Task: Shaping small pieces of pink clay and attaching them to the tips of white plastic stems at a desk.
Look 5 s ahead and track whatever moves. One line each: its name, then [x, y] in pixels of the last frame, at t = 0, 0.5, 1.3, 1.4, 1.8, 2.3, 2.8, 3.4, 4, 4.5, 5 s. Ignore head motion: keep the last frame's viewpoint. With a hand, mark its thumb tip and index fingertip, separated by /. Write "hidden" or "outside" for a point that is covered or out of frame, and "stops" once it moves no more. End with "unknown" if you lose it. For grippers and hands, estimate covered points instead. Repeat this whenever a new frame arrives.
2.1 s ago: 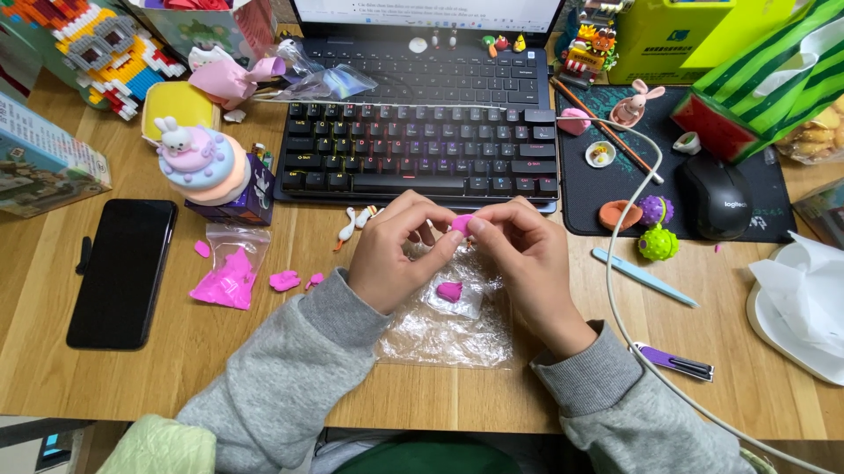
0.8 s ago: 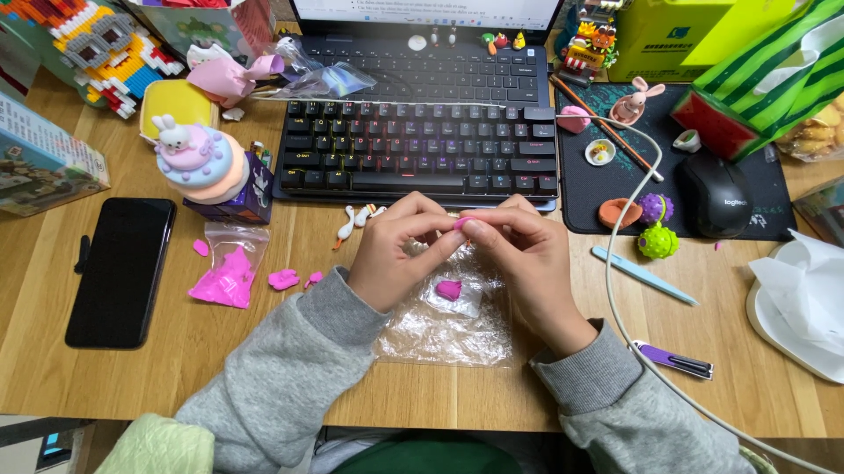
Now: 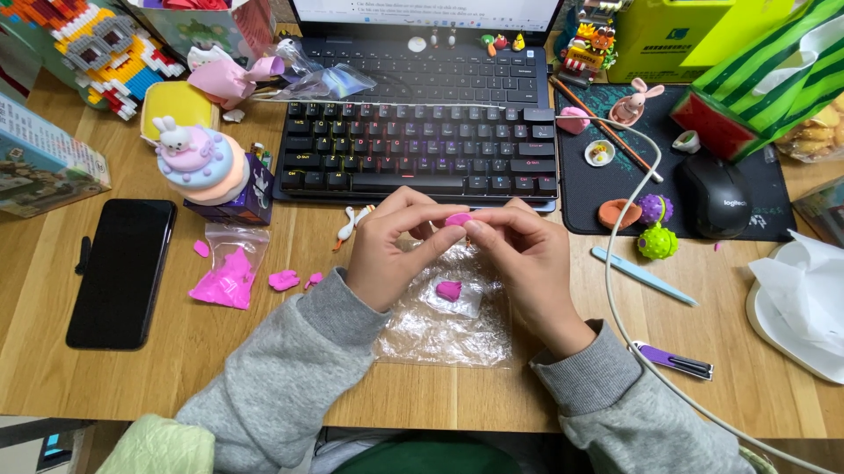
left hand: [463, 230]/[464, 208] [449, 214]/[450, 209] [458, 223]/[462, 219] [460, 225]/[462, 215] [463, 230]/[462, 209] [451, 218]/[452, 210] [454, 220]/[455, 217] [454, 225]/[461, 221] [464, 245]/[468, 230] [456, 226]/[459, 217] [456, 224]/[455, 213]
right hand: [462, 225]/[465, 215] [504, 204]/[475, 205] [481, 210]/[468, 200] [470, 217]/[467, 203] [464, 220]/[466, 211] [461, 226]/[459, 216] [461, 221]/[458, 229] [459, 225]/[459, 209] [466, 228]/[461, 214] [456, 233]/[459, 203] [461, 223]/[462, 217]

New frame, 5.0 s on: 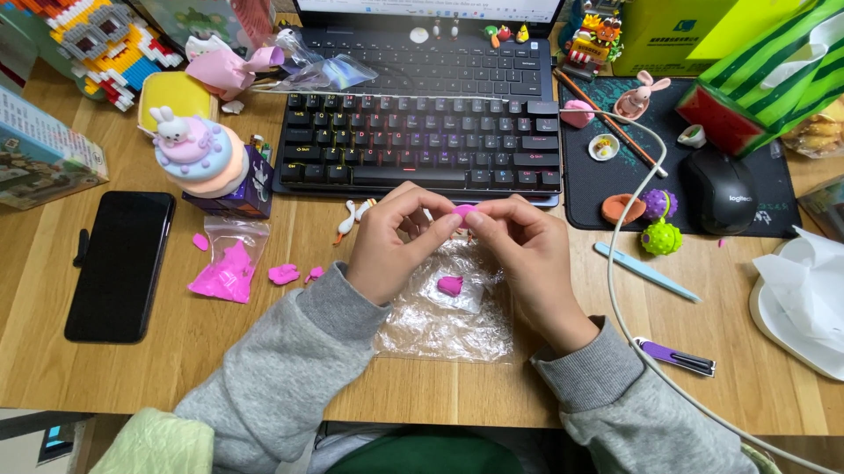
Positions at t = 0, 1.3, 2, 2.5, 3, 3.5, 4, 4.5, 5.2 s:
flat pink clay petal: [466, 212] [442, 199] [433, 195] [441, 202] [453, 219] [464, 214] [471, 217] [468, 208] [464, 205]
left hand: [460, 218]/[459, 207] [446, 198]/[454, 206] [447, 197]/[448, 196] [459, 208]/[460, 208] [463, 228]/[468, 211] [463, 222]/[467, 208] [464, 229]/[471, 218] [457, 216]/[463, 212] [459, 217]/[460, 213]
right hand: [465, 217]/[467, 211] [471, 212]/[453, 212] [476, 211]/[458, 216] [477, 209]/[462, 200] [460, 222]/[463, 205] [465, 217]/[468, 206] [461, 220]/[464, 200] [461, 223]/[466, 194] [494, 202]/[472, 191]

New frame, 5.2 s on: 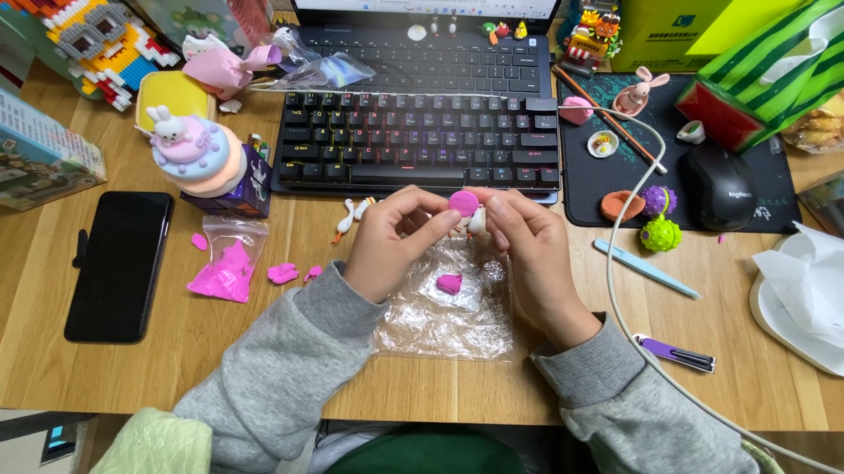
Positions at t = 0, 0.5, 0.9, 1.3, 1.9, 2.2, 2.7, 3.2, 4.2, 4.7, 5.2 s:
flat pink clay petal: [463, 203] [494, 204] [495, 200] [515, 187] [483, 221] [479, 224] [486, 216] [492, 209] [492, 195] [475, 207] [469, 210]
pink clay rosebud: [450, 283] [450, 283] [450, 283] [475, 260] [438, 179] [442, 180] [449, 190] [452, 196] [443, 192] [448, 195] [451, 198]
left hand: [458, 215]/[459, 211] [469, 254]/[474, 235] [445, 298]/[473, 261] [470, 276]/[490, 229] [439, 198]/[420, 157] [441, 202]/[423, 160] [443, 205]/[430, 165] [445, 211]/[431, 165] [442, 208]/[427, 164] [444, 208]/[431, 170] [447, 214]/[436, 173]
right hand: [493, 200]/[470, 189] [479, 207]/[473, 189] [481, 207]/[488, 166] [500, 191]/[517, 169] [462, 223]/[482, 221] [456, 227]/[478, 226] [466, 219]/[487, 218] [473, 211]/[492, 211] [487, 201]/[482, 189] [468, 213]/[471, 198] [467, 215]/[475, 206]

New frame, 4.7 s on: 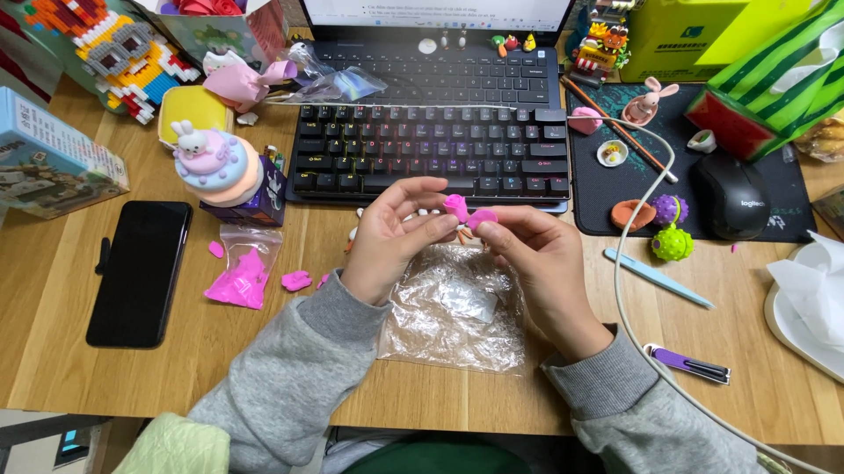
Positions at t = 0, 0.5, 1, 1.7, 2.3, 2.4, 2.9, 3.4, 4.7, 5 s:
left hand: [453, 219]/[440, 181] [456, 225]/[445, 184] [461, 231]/[450, 188] stops
right hand: [476, 224]/[479, 209] [475, 226]/[483, 218] [475, 225]/[482, 221] [477, 227]/[481, 224] [490, 228]/[490, 224] [486, 230]/[487, 226] [476, 233]/[478, 229] [473, 231]/[478, 226] [477, 228]/[487, 219] [474, 228]/[490, 216]

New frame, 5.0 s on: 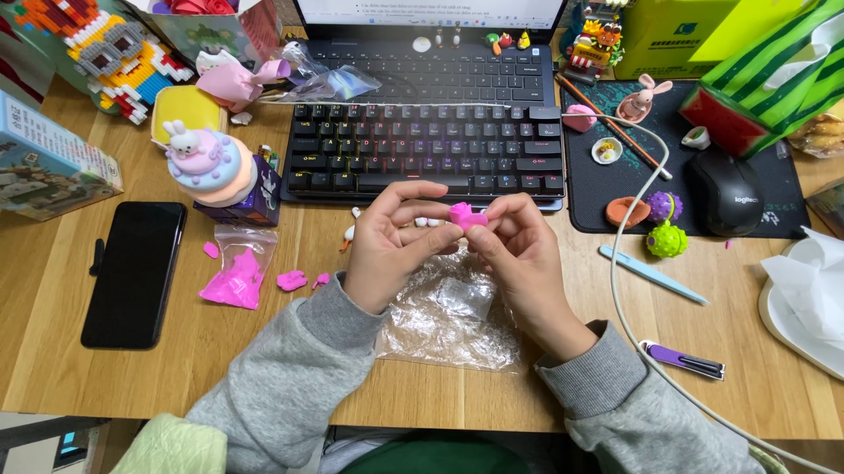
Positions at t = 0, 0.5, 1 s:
left hand: [458, 230]/[443, 188] [460, 226]/[451, 188] [453, 222]/[457, 211]

